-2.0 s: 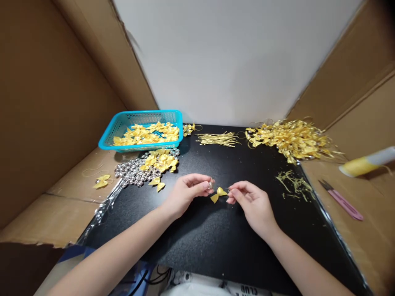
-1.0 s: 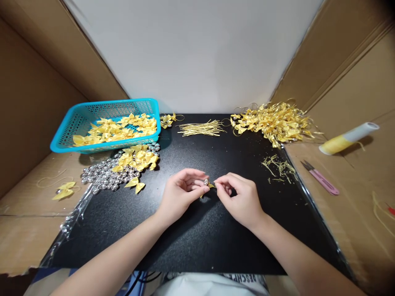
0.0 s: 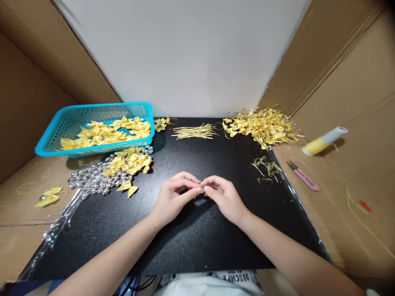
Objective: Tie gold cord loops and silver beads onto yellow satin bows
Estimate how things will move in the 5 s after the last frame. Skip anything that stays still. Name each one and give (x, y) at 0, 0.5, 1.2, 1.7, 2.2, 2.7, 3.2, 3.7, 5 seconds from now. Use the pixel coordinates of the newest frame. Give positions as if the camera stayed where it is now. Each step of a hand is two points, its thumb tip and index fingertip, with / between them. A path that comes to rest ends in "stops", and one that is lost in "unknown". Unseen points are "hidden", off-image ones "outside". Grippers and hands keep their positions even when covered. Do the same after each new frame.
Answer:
yellow satin bow: (199, 189) (198, 189) (198, 193) (198, 188) (197, 184) (199, 180) (198, 182) (195, 191) (197, 185)
silver bead: (203, 185) (206, 185) (203, 189) (203, 189) (203, 188) (202, 186) (202, 185) (195, 191) hidden
gold cord: (201, 178) (196, 166) (207, 175) (216, 182) (227, 183) (227, 184) (215, 199) (203, 199) (209, 201)
left hand: (202, 190)/(203, 190) (179, 149)/(176, 154) (223, 173)/(223, 175) (195, 185)/(196, 179) (196, 181)/(192, 183) (194, 183)/(194, 184) (197, 181)/(201, 177) (195, 185)/(196, 187) (197, 180)/(196, 182)
right hand: (201, 188)/(202, 187) (201, 189)/(198, 184) (219, 175)/(213, 170) (241, 164)/(240, 169) (282, 156)/(281, 164) (277, 161)/(278, 167) (209, 184)/(211, 188) (201, 192)/(204, 197) (216, 175)/(214, 190)

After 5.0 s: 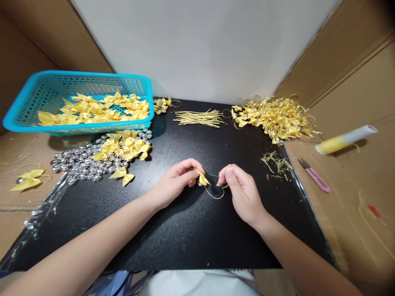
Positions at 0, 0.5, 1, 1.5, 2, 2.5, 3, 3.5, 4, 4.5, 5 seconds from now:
yellow satin bow: (202, 178) (201, 172) (204, 176) (197, 168) (200, 175) (202, 176) (203, 185) (204, 187) stops
silver bead: hidden hidden hidden (200, 182) (203, 184) (205, 186) (208, 188) hidden hidden hidden hidden
gold cord: (215, 197) (216, 197) (217, 193) (212, 192) (211, 189) (211, 187) hidden hidden hidden hidden hidden
left hand: (202, 173)/(201, 175) (206, 178)/(198, 174) (210, 189)/(209, 179) (200, 175)/(198, 179) (206, 182)/(204, 185) (209, 186)/(207, 183) (209, 192)/(214, 184) (209, 193)/(216, 187) (206, 193)/(217, 189) (203, 192)/(220, 189) (204, 191)/(220, 187)
right hand: (225, 170)/(221, 186) (220, 173)/(222, 181) (218, 169)/(219, 178) (214, 186)/(216, 187) (207, 184)/(206, 188) (217, 179)/(214, 184) (214, 191)/(226, 204) (214, 191)/(227, 204) (212, 191)/(227, 204) (209, 190)/(218, 207) (208, 188)/(217, 206)

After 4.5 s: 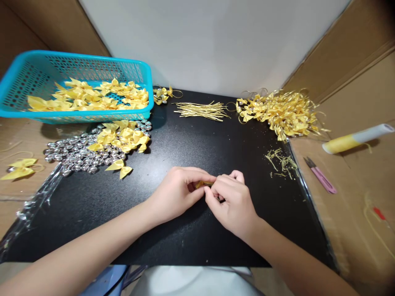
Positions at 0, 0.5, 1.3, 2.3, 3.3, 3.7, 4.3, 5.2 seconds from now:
yellow satin bow: (203, 184) (203, 184) (211, 174) (211, 175) (212, 176) (213, 177) (210, 172) (211, 172)
left hand: (204, 188)/(222, 186) (205, 187)/(222, 184) (210, 181)/(205, 182) (209, 179)/(205, 183) (205, 180)/(205, 185) (206, 182)/(209, 186) (201, 177)/(204, 178) (208, 184)/(209, 185)
right hand: (210, 186)/(220, 205) (210, 184)/(219, 203) (219, 182)/(225, 201) (218, 182)/(222, 199) (218, 183)/(218, 199) (220, 183)/(216, 198) (211, 181)/(211, 195) (212, 178)/(207, 185)

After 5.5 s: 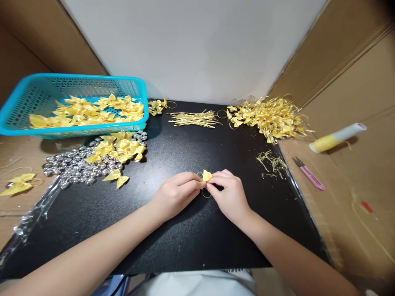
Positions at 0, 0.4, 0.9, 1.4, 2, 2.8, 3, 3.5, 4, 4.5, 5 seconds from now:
yellow satin bow: (206, 177) (206, 179) (204, 184) (205, 183) (204, 174) (207, 185) (207, 182) (211, 189) (211, 189) (205, 174) (204, 172)
silver bead: hidden hidden hidden hidden (196, 184) (202, 186) (203, 185) (206, 192) (206, 192) (201, 178) (200, 176)
gold cord: (207, 197) (208, 193) (206, 194) (207, 191) (220, 165) (240, 161) (240, 158) (242, 163) (243, 162) (219, 175) (212, 174)
left hand: (203, 186)/(203, 189) (202, 188)/(202, 191) (203, 184)/(206, 186) (206, 183)/(207, 186) (204, 176)/(197, 177) (208, 185)/(199, 184) (208, 181)/(199, 180) (211, 188)/(204, 190) (209, 190)/(203, 191) (205, 170)/(200, 173) (202, 169)/(198, 171)
right hand: (206, 183)/(202, 188) (219, 183)/(211, 181) (206, 178)/(203, 181) (207, 175)/(209, 180) (236, 157)/(237, 152) (290, 132)/(302, 134) (284, 134)/(295, 136) (282, 139)/(292, 138) (282, 137)/(292, 139) (231, 161)/(231, 160) (211, 175)/(214, 177)

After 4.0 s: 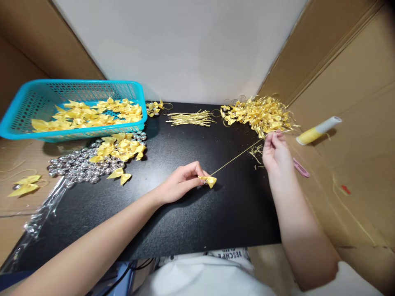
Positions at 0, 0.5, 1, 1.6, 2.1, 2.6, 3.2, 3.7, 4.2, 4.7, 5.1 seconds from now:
yellow satin bow: (209, 180) (202, 167) (201, 166) (200, 167) (202, 168) (200, 172) (205, 181) (204, 174) stops
silver bead: (204, 183) (199, 171) (198, 170) (196, 170) hidden hidden hidden hidden (199, 179) (197, 179) hidden
gold cord: (237, 156) (215, 166) (208, 166) (216, 161) (222, 158) (231, 156) (231, 165) (230, 162) (230, 164) stops
left hand: (207, 181)/(201, 182) (202, 164)/(198, 167) (200, 163)/(196, 165) (198, 166)/(201, 165) (205, 171)/(204, 166) (203, 173)/(204, 163) (207, 185)/(205, 180) (207, 180)/(205, 163) (202, 172)/(199, 176) (201, 172)/(199, 176) (204, 179)/(201, 170)
right hand: (271, 132)/(278, 132) (225, 153)/(225, 153) (208, 166)/(210, 169) (205, 170)/(207, 172) (241, 140)/(240, 145) (267, 132)/(269, 132) (264, 138)/(266, 139) (263, 135)/(265, 138) (261, 140)/(262, 139) (259, 138)/(260, 139) (266, 133)/(267, 137)

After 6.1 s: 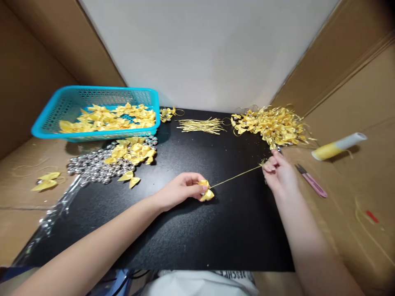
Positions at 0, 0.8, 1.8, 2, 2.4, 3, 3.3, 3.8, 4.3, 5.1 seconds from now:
yellow satin bow: (206, 191) (212, 193) (214, 195) (214, 195) (213, 198) (214, 198) (214, 198) (212, 194) (214, 193) (214, 191)
left hand: (212, 188)/(207, 191) (217, 193)/(209, 197) (215, 196)/(213, 186) (216, 197)/(215, 190) (216, 201)/(217, 191) (218, 204)/(217, 203) (219, 202)/(213, 206) (216, 190)/(215, 192) stops
right hand: (273, 147)/(275, 152) (277, 149)/(281, 152) (215, 189)/(233, 195) (217, 187)/(236, 192) (221, 186)/(239, 194) (222, 184)/(239, 202) (222, 183)/(238, 201) (222, 181)/(241, 197) (222, 182)/(241, 196) (222, 182)/(239, 195)

